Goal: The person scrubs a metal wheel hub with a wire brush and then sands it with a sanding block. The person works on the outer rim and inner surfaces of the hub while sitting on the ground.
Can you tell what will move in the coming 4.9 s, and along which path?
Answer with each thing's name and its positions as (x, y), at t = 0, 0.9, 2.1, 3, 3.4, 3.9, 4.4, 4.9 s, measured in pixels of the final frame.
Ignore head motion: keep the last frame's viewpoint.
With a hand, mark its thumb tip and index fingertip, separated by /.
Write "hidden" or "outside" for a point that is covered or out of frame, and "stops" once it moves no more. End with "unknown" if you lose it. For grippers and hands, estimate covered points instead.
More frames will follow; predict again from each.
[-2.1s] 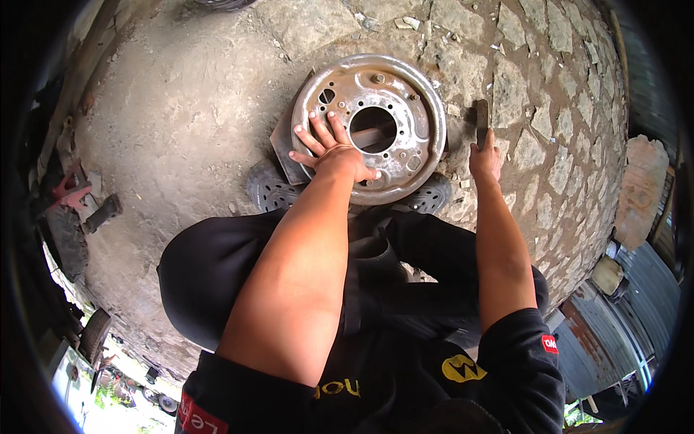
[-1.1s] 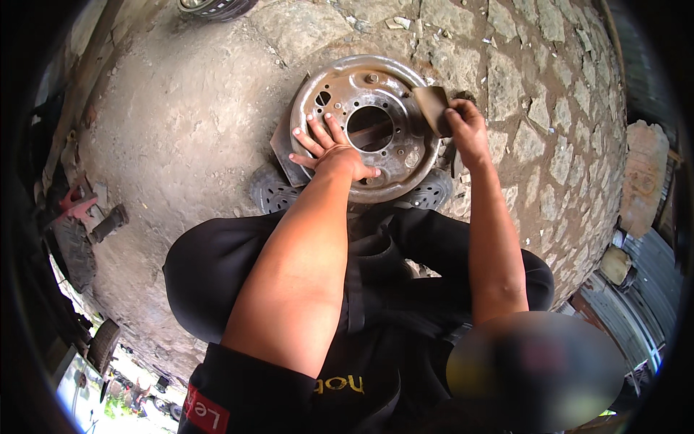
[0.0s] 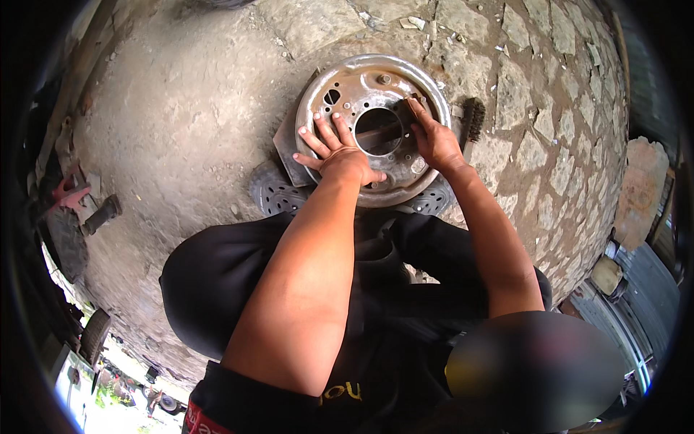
reddish-brown folded sandpaper: (407, 114) (406, 117) (442, 103) (423, 105) (410, 105) stops
right hand: (410, 126)/(408, 98) (414, 125)/(405, 101) (441, 113)/(447, 112) (421, 117)/(424, 107) (418, 112)/(417, 97) (414, 114)/(410, 95) (411, 127)/(413, 102) (411, 121)/(409, 99)

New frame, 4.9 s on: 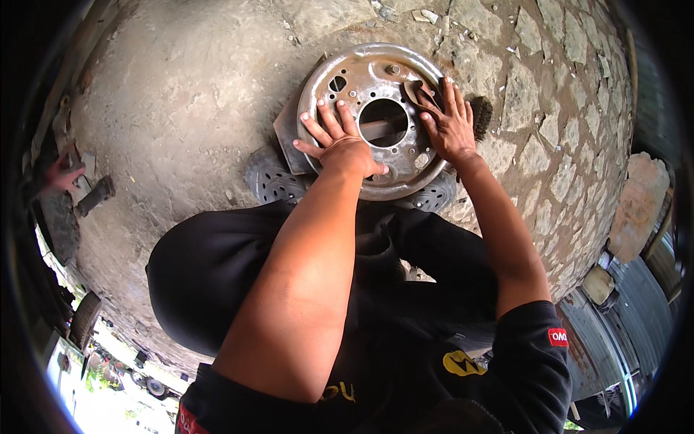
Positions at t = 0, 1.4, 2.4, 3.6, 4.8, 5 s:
reddish-brown folded sandpaper: (421, 97) (423, 100) (421, 97) (421, 98) (424, 118) (423, 113)
right hand: (419, 114)/(418, 92) (415, 123)/(422, 96) (421, 116)/(418, 94) (423, 116)/(419, 95) (406, 134)/(423, 110) (398, 126)/(428, 102)

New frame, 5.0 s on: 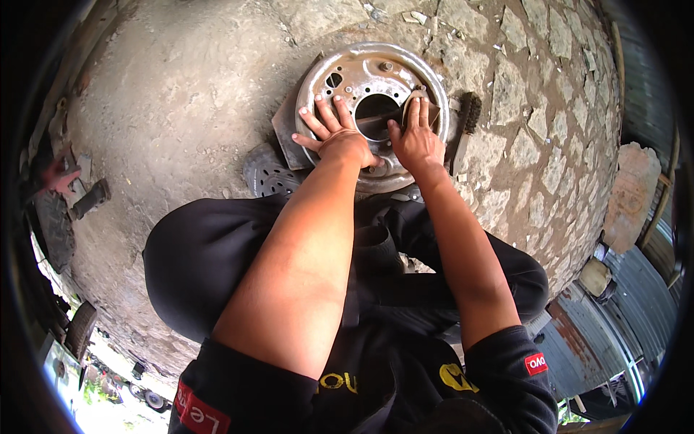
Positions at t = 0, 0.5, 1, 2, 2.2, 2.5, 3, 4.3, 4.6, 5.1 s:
reddish-brown folded sandpaper: (414, 109) (411, 113) (413, 109) (407, 116) (413, 109) (414, 106) (402, 124) (443, 108) (488, 121) (488, 134)
right hand: (391, 122)/(419, 99) (384, 122)/(417, 101) (385, 115)/(418, 97) (381, 120)/(417, 104) (386, 111)/(421, 99) (386, 110)/(421, 96) (401, 145)/(414, 114) (506, 126)/(501, 126) (506, 151)/(507, 120) (482, 145)/(490, 122)

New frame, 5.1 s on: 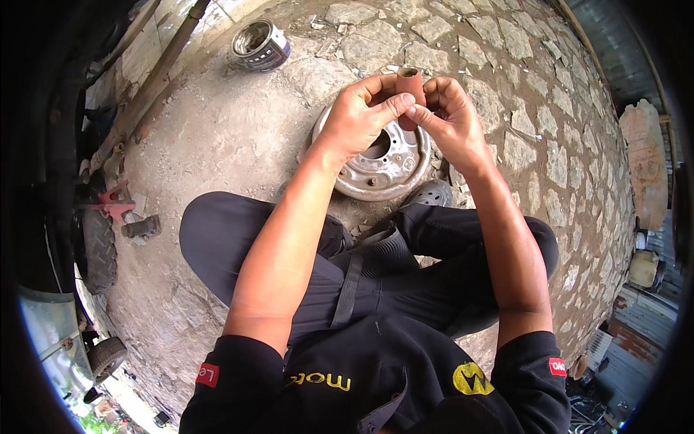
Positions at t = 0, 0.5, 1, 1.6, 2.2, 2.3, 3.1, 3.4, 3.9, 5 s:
reddish-brown folded sandpaper: (409, 97) (413, 100) (410, 120) (416, 107) (416, 138) (414, 137) (404, 135) (399, 132) stops
left hand: (405, 95)/(411, 82) (402, 98)/(409, 90) (403, 104)/(413, 104) (382, 99)/(367, 85) (351, 163)/(332, 147) stops
right hand: (408, 105)/(415, 94) (415, 100)/(411, 95) (427, 110)/(414, 93) (416, 103)/(411, 101) (411, 151)/(423, 130) (416, 152)/(428, 133) (404, 128)/(412, 126) (401, 125)/(404, 119) stops

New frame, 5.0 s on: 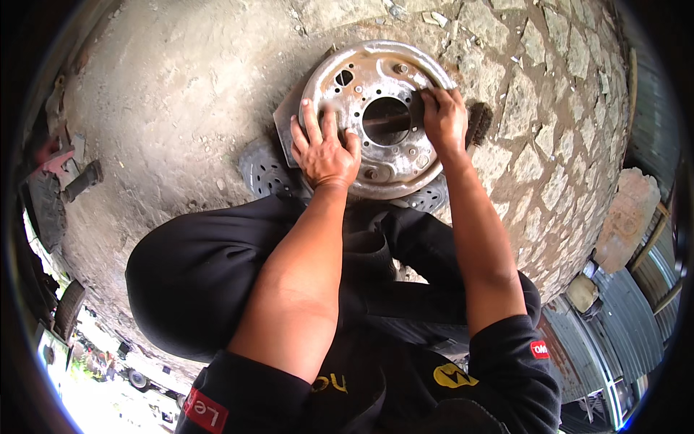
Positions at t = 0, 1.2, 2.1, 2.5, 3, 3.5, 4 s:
reddish-brown folded sandpaper: (420, 106) (418, 100) (436, 90) (441, 85) (440, 93) (439, 109) (435, 91)
right hand: (426, 97)/(429, 94) (424, 91)/(427, 89) (437, 86)/(439, 84) (441, 87)/(442, 81) (448, 95)/(446, 89) (447, 104)/(449, 103) (444, 93)/(445, 92)

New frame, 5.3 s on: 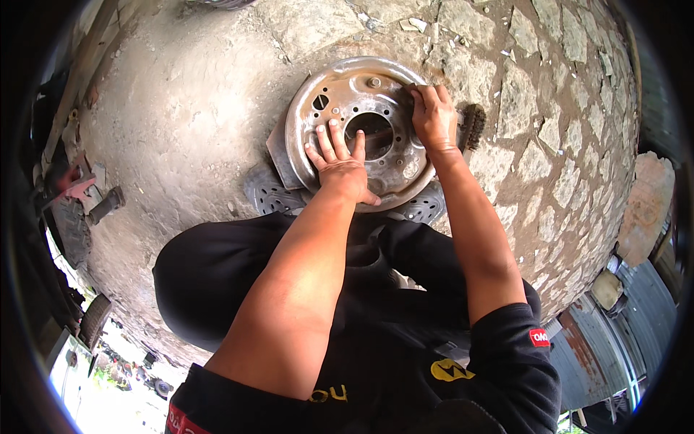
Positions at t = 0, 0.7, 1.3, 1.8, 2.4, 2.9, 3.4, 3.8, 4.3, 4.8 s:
reddish-brown folded sandpaper: (412, 92) (410, 89) (421, 105) (412, 89) (419, 106) (418, 98) (407, 83) (409, 86) (416, 102) (413, 91)
right hand: (416, 94)/(415, 90) (414, 92)/(416, 91) (424, 102)/(423, 100) (414, 90)/(416, 90) (423, 103)/(426, 103) (422, 96)/(425, 96) (412, 85)/(414, 85) (414, 90)/(416, 89) (420, 99)/(421, 98) (416, 92)/(417, 92)

